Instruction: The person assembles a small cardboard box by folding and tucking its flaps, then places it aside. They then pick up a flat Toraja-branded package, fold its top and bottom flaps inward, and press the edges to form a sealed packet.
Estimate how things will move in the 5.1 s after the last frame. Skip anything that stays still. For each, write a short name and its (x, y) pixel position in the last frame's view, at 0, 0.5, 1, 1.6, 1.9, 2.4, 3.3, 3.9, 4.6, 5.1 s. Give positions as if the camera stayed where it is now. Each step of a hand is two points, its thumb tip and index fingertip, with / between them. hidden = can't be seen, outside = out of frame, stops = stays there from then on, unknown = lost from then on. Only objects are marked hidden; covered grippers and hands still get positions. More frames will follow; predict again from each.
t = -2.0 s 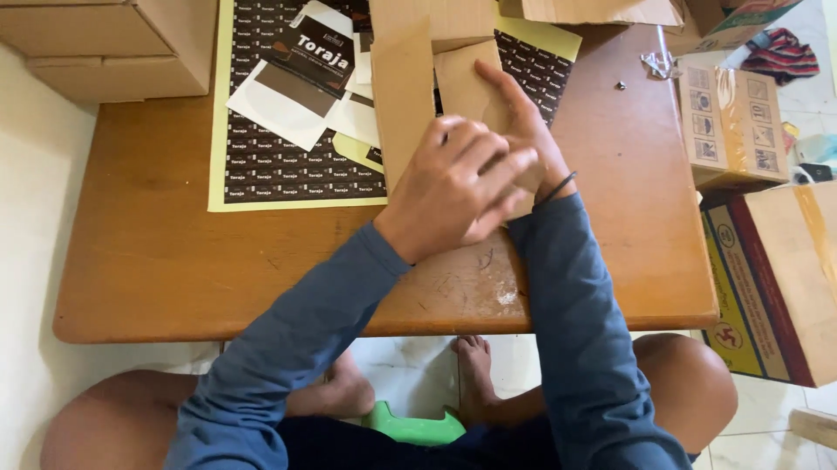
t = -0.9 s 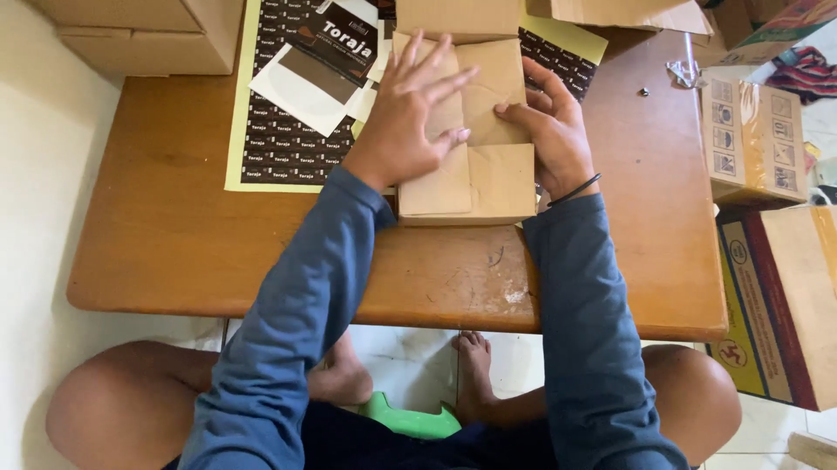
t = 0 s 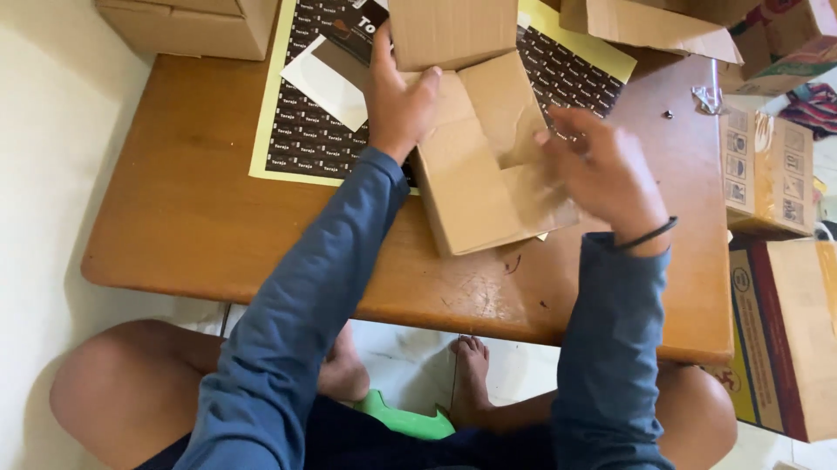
small cardboard box with tucked flaps: (487, 154) (488, 147) (521, 148) (517, 149) (527, 144) (519, 146) (520, 147) (507, 139) stops
left hand: (428, 74)/(398, 17) (436, 70)/(402, 28) (467, 86)/(461, 74) (457, 63)/(458, 40) (468, 67)/(472, 41) (465, 91)/(487, 56) (495, 131)/(492, 98) (477, 116)/(481, 85) (477, 107)/(480, 54) (477, 83)/(447, 32)
right hand: (544, 142)/(551, 117) (485, 139)/(536, 86) (524, 124)/(541, 70) (538, 129)/(542, 67) (575, 98)/(578, 69) (571, 90)/(561, 51) (549, 93)/(532, 64) (528, 101)/(520, 78) (539, 124)/(527, 84) (545, 117)/(555, 78)

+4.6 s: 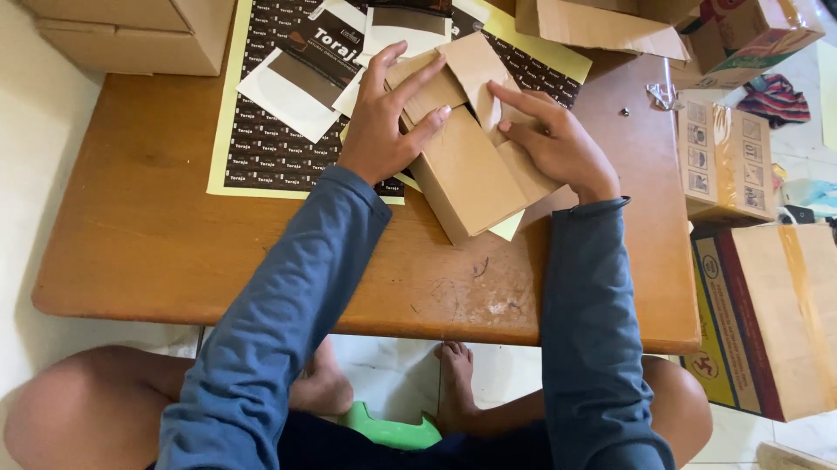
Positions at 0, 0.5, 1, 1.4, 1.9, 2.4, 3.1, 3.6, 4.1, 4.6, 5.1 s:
small cardboard box with tucked flaps: (473, 137) (475, 138) (476, 135) (442, 188) (455, 103) (466, 116) (459, 173) (463, 152) (463, 153) (453, 100) (450, 102)
left hand: (443, 113)/(442, 61) (442, 89)/(408, 39) (435, 74)/(382, 13) (404, 98)/(400, 77) (367, 47)/(375, 47) (382, 96)/(393, 59) (426, 122)/(428, 99) (414, 81)/(414, 57) (416, 81)/(436, 93) (369, 43)/(388, 30) (379, 55)/(351, 4)
right hand: (506, 127)/(492, 89) (512, 120)/(519, 82) (514, 140)/(523, 66) (481, 175)/(463, 113) (563, 85)/(545, 72) (565, 86)/(540, 84) (599, 69)/(524, 89) (510, 110)/(511, 82) (520, 98)/(509, 83) (515, 106)/(507, 61) (503, 114)/(506, 65)

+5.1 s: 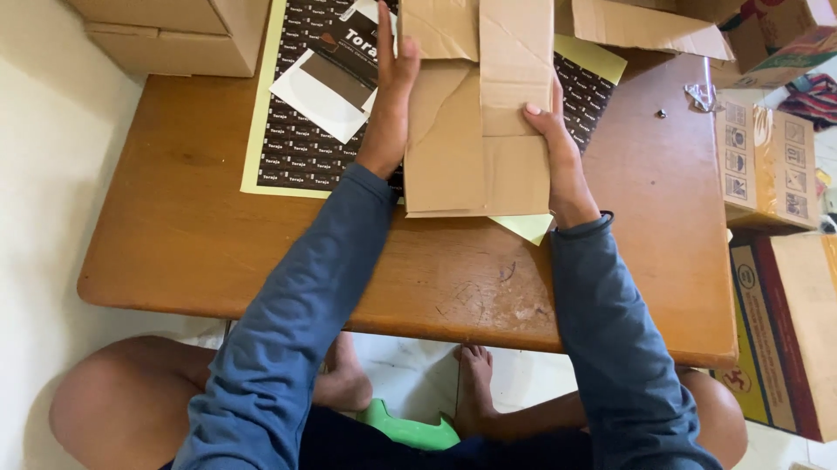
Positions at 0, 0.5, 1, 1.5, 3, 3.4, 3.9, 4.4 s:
small cardboard box with tucked flaps: (477, 102) (492, 125) (484, 130) (465, 97) (362, 112) (219, 139) (149, 135) (152, 131)
left hand: (409, 55)/(382, 4) (443, 80)/(427, 14) (432, 79)/(425, 20) (388, 49)/(379, 26) (318, 197)/(265, 139) (145, 216)/(112, 174) (57, 204)/(22, 207) (38, 213)/outside
right hand: (532, 114)/(536, 64) (671, 93)/(611, 67) (658, 96)/(599, 71) (521, 118)/(520, 68) (414, 195)/(428, 120) (283, 267)/(288, 145) (228, 265)/(199, 172) (229, 268)/(199, 180)

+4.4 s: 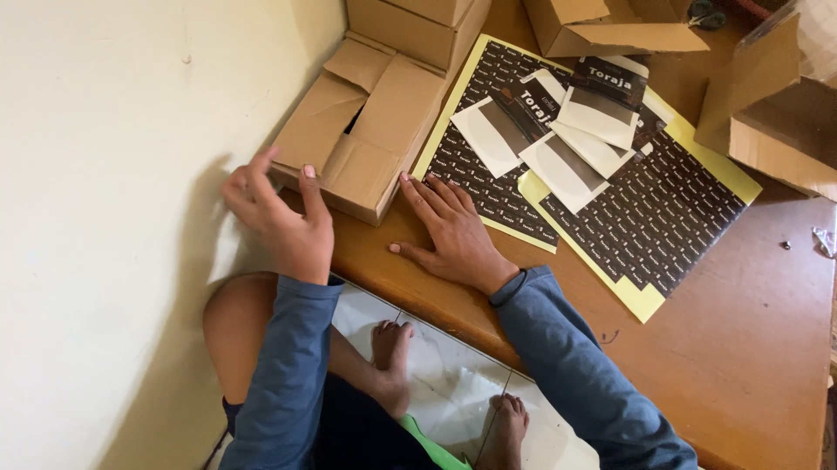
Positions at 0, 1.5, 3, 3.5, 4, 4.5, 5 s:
open empty cardboard box: (778, 111) (778, 111) outside (813, 313) (773, 356) (754, 349) (727, 343)
partly used yellow-backed Toraja sticker sheet: (650, 211) (650, 211) (665, 242) (676, 235) stops
left hand: (304, 165)/(271, 146) (697, 201)/(725, 187) (683, 244)/(679, 202) (777, 255)/(772, 228) (805, 343)/outside (824, 316)/(804, 288) (732, 296)/(755, 275)
right hand: (391, 252)/(400, 176) (788, 202)/(808, 171) outside outside outside (802, 433)/(836, 359) (827, 397)/outside

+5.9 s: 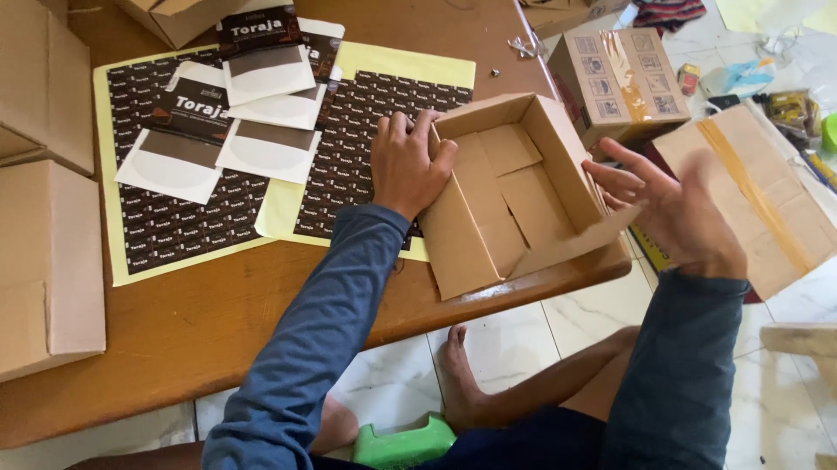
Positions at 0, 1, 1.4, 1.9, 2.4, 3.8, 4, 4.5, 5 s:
open empty cardboard box: (513, 193) (506, 179) (511, 178) (471, 167) stops
flat Toraja package: (264, 54) (264, 54) (264, 54) (264, 54) (264, 54) (277, 83) (294, 83) (246, 111) (262, 110)
left hand: (446, 142)/(437, 115) (431, 121)/(425, 111) (432, 120)/(417, 93) (281, 108)/(276, 90) (284, 132)/(253, 94) (286, 131)/(267, 131) (258, 120)/(247, 110) (186, 112)/(151, 117) (130, 145)/(77, 113)
right hand: (707, 157)/(602, 147) (551, 259)/(573, 151) (580, 234)/(575, 156) (367, 173)/(390, 81) (286, 146)/(312, 100) (310, 104)/(329, 96) (318, 122)/(344, 75) (321, 114)/(316, 95) (331, 111)/(331, 92)

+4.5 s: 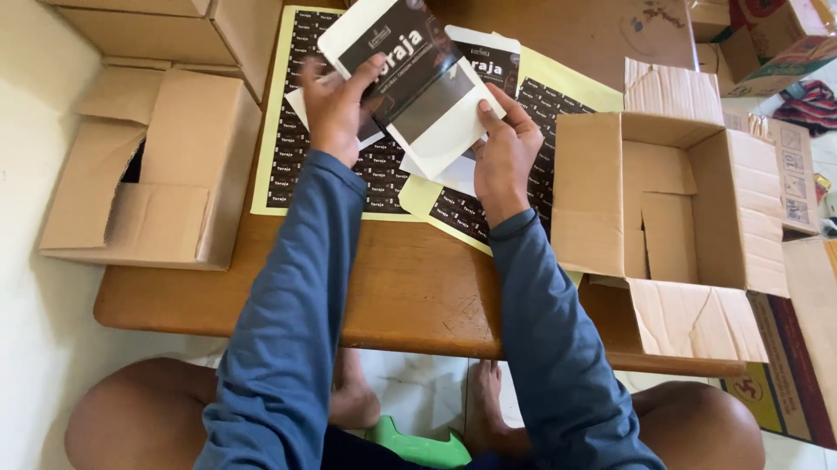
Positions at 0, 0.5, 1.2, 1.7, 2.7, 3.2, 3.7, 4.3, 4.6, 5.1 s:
flat Toraja package: (412, 81) (423, 84) (403, 85) (414, 103) (479, 110) (468, 110) (445, 129) (467, 108) (458, 106) (453, 102)
left hand: (375, 66)/(328, 59) (295, 77)/(264, 34) (306, 60)/(285, 35) (405, 78)/(397, 76) (392, 73)/(435, 86) (362, 63)/(410, 72) (384, 69)/(396, 56) (459, 150)/(450, 127) (435, 105)/(436, 120) (439, 108)/(440, 112)
right hand: (485, 107)/(486, 87) (495, 106)/(498, 89) (480, 110)/(480, 94) (481, 103)/(460, 112) (515, 96)/(499, 92) (487, 117)/(477, 102) (452, 152)/(457, 139) (492, 107)/(481, 115) (481, 122)/(478, 123) (494, 110)/(475, 113)

